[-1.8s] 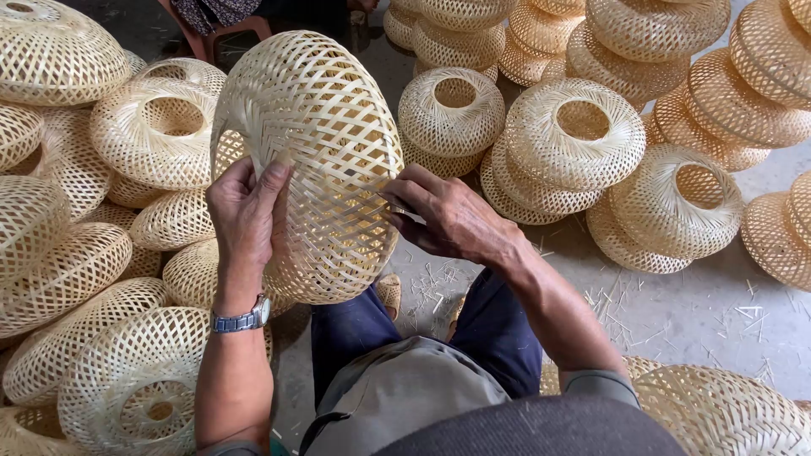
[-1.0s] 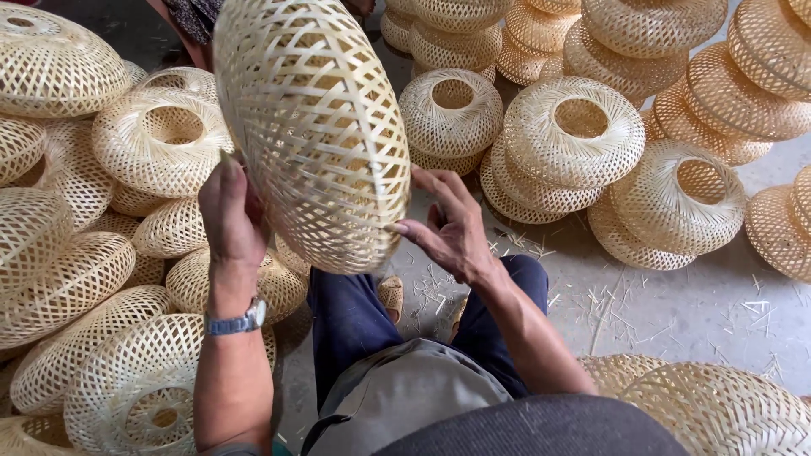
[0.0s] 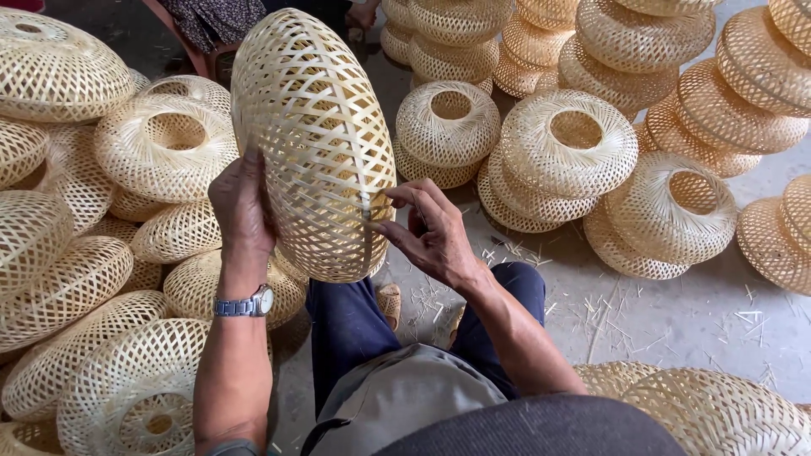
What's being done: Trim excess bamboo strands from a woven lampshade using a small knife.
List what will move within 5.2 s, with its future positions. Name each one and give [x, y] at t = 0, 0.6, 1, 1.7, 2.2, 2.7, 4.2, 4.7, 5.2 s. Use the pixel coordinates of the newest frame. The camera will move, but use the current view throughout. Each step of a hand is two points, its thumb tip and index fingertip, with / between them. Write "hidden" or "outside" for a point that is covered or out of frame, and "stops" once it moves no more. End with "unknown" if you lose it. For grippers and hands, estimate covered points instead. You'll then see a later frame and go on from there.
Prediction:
woven bamboo lampshade: [314, 146] [312, 143] [312, 145] [309, 131] [310, 135] [304, 125] [309, 146] [325, 156] [332, 157]
left hand: [248, 154]/[273, 166] [255, 165]/[275, 177] [256, 170]/[269, 192] [259, 157]/[272, 163] [261, 163]/[275, 170] [255, 176]/[270, 184] [290, 172]/[294, 175] [286, 185]/[298, 188] [287, 183]/[303, 185]
right hand: [377, 229]/[384, 192] [372, 233]/[386, 196] [374, 235]/[387, 205] [378, 241]/[395, 204] [377, 240]/[395, 208] [384, 242]/[401, 215] [385, 219]/[398, 192] [383, 224]/[390, 189] [382, 226]/[384, 200]

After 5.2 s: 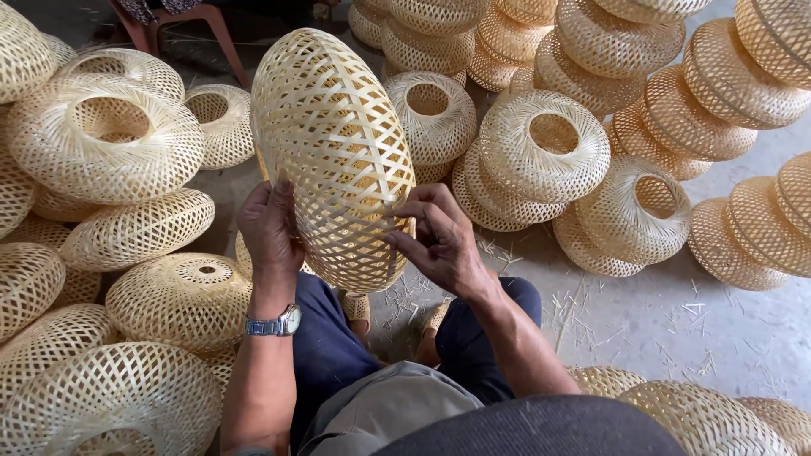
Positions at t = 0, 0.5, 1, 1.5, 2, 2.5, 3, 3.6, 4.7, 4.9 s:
woven bamboo lampshade: [332, 160] [347, 161] [344, 163] [305, 139] [302, 130] [292, 126] [252, 124] [250, 146] [281, 175] [282, 172]
small knife: hidden hidden hidden hidden [430, 299] [434, 295] [418, 268] hidden [446, 227] [442, 223]
left hand: [278, 184]/[294, 186] [277, 195]/[297, 195] [283, 199]/[296, 196] [266, 167]/[271, 168] [260, 128]/[263, 134] [283, 141]/[273, 139] [316, 177]/[275, 160] [303, 188]/[267, 179] [308, 184]/[294, 183] [316, 173]/[301, 169]
right hand: [387, 239]/[391, 212] [387, 250]/[398, 210] [389, 257]/[399, 225] [385, 258]/[405, 210] [415, 250]/[408, 239] [434, 247]/[417, 235] [387, 233]/[421, 174] [390, 224]/[396, 185] [389, 227]/[381, 204] [385, 235]/[378, 212]

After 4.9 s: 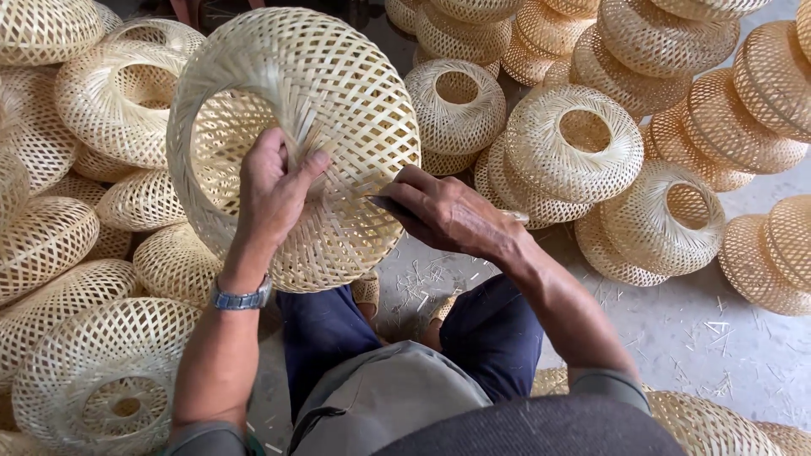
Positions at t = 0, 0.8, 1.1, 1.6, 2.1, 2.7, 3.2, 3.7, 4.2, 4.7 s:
woven bamboo lampshade: [294, 149] [322, 159] [324, 158] [326, 128] [336, 133] [334, 131] [338, 137] [337, 130] [338, 120] [306, 109]
small knife: [447, 210] [426, 220] [426, 220] [417, 240] [459, 227] [455, 220] [446, 216] [441, 219] [447, 214] [505, 220]
left hand: [328, 153]/[313, 149] [339, 174]/[327, 172] [342, 181]/[333, 171] [335, 164]/[323, 165] [330, 141]/[316, 143] [345, 138]/[330, 131] [342, 136]/[330, 135] [339, 142]/[326, 133] [345, 155]/[329, 144] [345, 157]/[320, 151]
right hand: [391, 218]/[385, 196] [398, 224]/[410, 202] [391, 223]/[403, 194] [387, 234]/[399, 216] [437, 209]/[440, 185] [401, 219]/[402, 192] [411, 217]/[416, 183] [405, 218]/[418, 192] [406, 214]/[427, 180] [439, 203]/[452, 145]

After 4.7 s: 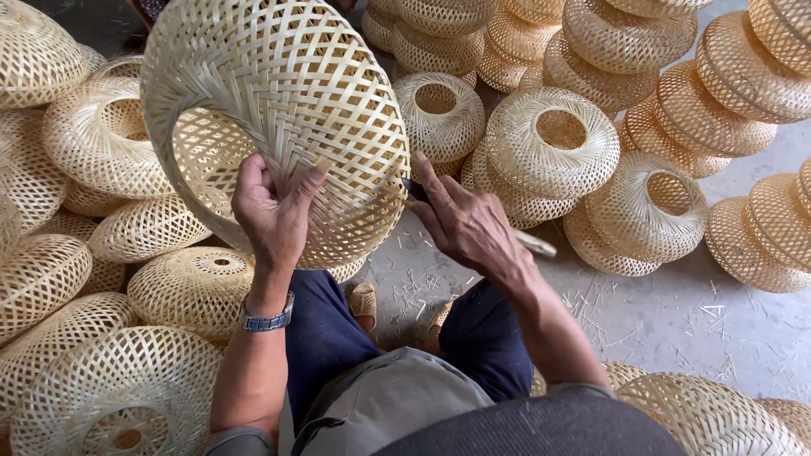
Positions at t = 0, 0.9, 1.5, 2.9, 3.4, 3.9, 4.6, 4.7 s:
woven bamboo lampshade: [275, 127] [244, 126] [276, 137] [311, 111] [306, 120] [312, 126] [306, 130] [304, 127]
left hand: [317, 170]/[294, 166] [320, 177]/[288, 161] [296, 179]/[278, 167] [274, 113]/[273, 120] [301, 121]/[292, 113] [310, 124]/[300, 119] [290, 124]/[279, 116] [290, 124]/[279, 113]
right hand: [414, 207]/[420, 149] [414, 198]/[379, 167] [493, 158]/[501, 125] [419, 219]/[422, 187] [404, 215]/[402, 156] [401, 214]/[378, 177] [443, 198]/[451, 163] [423, 210]/[436, 164]

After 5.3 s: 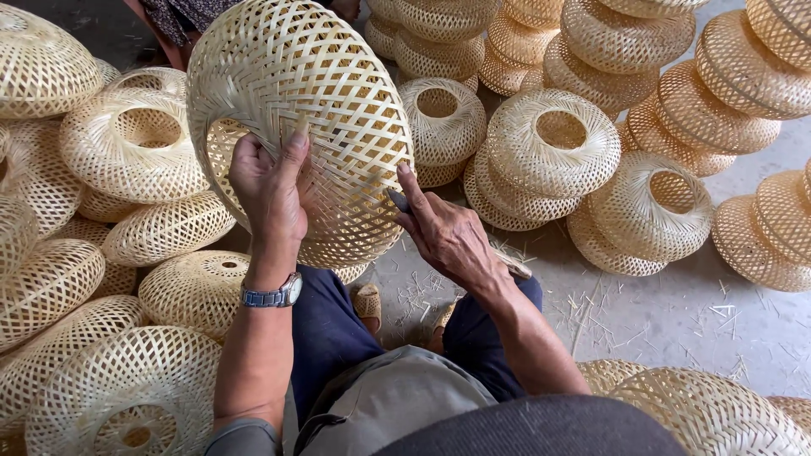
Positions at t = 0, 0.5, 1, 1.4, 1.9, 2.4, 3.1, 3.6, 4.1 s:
woven bamboo lampshade: [300, 132] [306, 134] [312, 131] [303, 130] [279, 125] [296, 141] [280, 141] [302, 144] [281, 133]
small knife: [459, 233] [469, 236] [427, 290] [475, 236] [487, 230] [475, 231] [459, 232] [459, 236] [457, 251]
left hand: [298, 137]/[283, 126] [305, 139]/[294, 129] [307, 139]/[291, 127] [314, 143]/[293, 127] [314, 140]/[288, 129] [312, 149]/[289, 138] [323, 153]/[296, 143] [331, 156]/[310, 147] [333, 145]/[310, 131]
right hand: [398, 221]/[406, 164] [404, 218]/[383, 181] [381, 284]/[358, 253] [410, 218]/[416, 164] [428, 207]/[386, 174] [384, 241]/[377, 195] [392, 222]/[383, 169] [407, 223]/[374, 189] [396, 254]/[353, 232]

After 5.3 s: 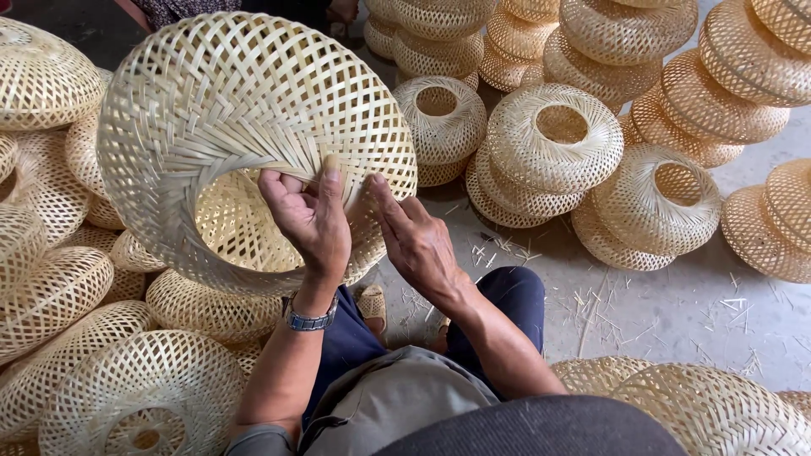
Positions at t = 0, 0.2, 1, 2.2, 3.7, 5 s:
woven bamboo lampshade: [257, 153] [252, 154] [267, 148] [239, 151] [256, 135] [289, 144]
left hand: [332, 167]/[295, 153] [322, 167]/[286, 157] [324, 171]/[288, 157] [309, 174]/[275, 164] [310, 154]/[279, 143] [289, 166]/[271, 164]
right hand: [379, 219]/[378, 173] [398, 210]/[403, 173] [379, 231]/[396, 169] [371, 233]/[376, 180] [378, 230]/[396, 169] [389, 223]/[396, 180]

